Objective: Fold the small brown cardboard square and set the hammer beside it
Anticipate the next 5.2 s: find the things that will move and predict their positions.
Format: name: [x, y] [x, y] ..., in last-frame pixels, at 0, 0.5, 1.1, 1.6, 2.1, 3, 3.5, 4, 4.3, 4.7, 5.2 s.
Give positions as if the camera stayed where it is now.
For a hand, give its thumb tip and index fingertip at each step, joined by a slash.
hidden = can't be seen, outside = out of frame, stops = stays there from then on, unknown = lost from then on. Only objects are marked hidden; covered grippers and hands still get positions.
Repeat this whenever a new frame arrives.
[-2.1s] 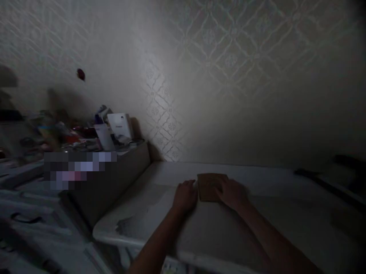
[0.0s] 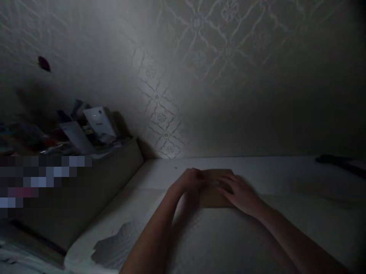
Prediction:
small metal nail: [201, 177] [196, 172] [185, 166] [177, 166] hidden hidden hidden hidden hidden hidden hidden
small metal nail: [210, 184] [210, 184] [210, 184] [205, 178] [200, 172] [172, 169] [172, 169] hidden hidden hidden hidden
small metal nail: [212, 183] [212, 183] [212, 183] [212, 183] [212, 183] [211, 182] [198, 171] [183, 166] hidden hidden hidden
left hand: [206, 182]/[203, 183] [194, 173]/[195, 173] [185, 169]/[187, 167] [207, 183]/[208, 186] [199, 175]/[201, 175] [213, 184]/[211, 186] [197, 173]/[198, 173] [184, 170]/[185, 166] [215, 184]/[218, 184] [213, 184]/[214, 184] [213, 184]/[213, 184]

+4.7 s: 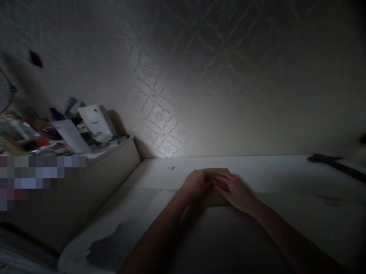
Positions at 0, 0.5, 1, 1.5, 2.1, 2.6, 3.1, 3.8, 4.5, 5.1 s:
small metal nail: [213, 182] [213, 182] [213, 182] [213, 182] [213, 182] [213, 182] [214, 181] [175, 165] hidden hidden
left hand: [210, 183]/[211, 183] [210, 183]/[209, 183] [209, 182]/[209, 183] [177, 168]/[178, 167] [170, 168]/[171, 164] [201, 174]/[202, 173] [213, 182]/[215, 183] [176, 168]/[177, 166] [215, 185]/[222, 182] [211, 177]/[210, 178]

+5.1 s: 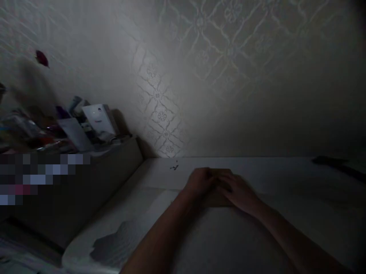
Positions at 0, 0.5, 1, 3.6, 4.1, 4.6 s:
small brown cardboard square: [215, 188] [215, 188] [215, 188] [126, 194] stops
small metal nail: [216, 178] [177, 164] hidden hidden hidden hidden
left hand: [213, 177]/[212, 179] [178, 167]/[179, 166] [198, 174]/[198, 169] [140, 203]/[143, 191] [142, 204]/[143, 193] [143, 204]/[144, 194]

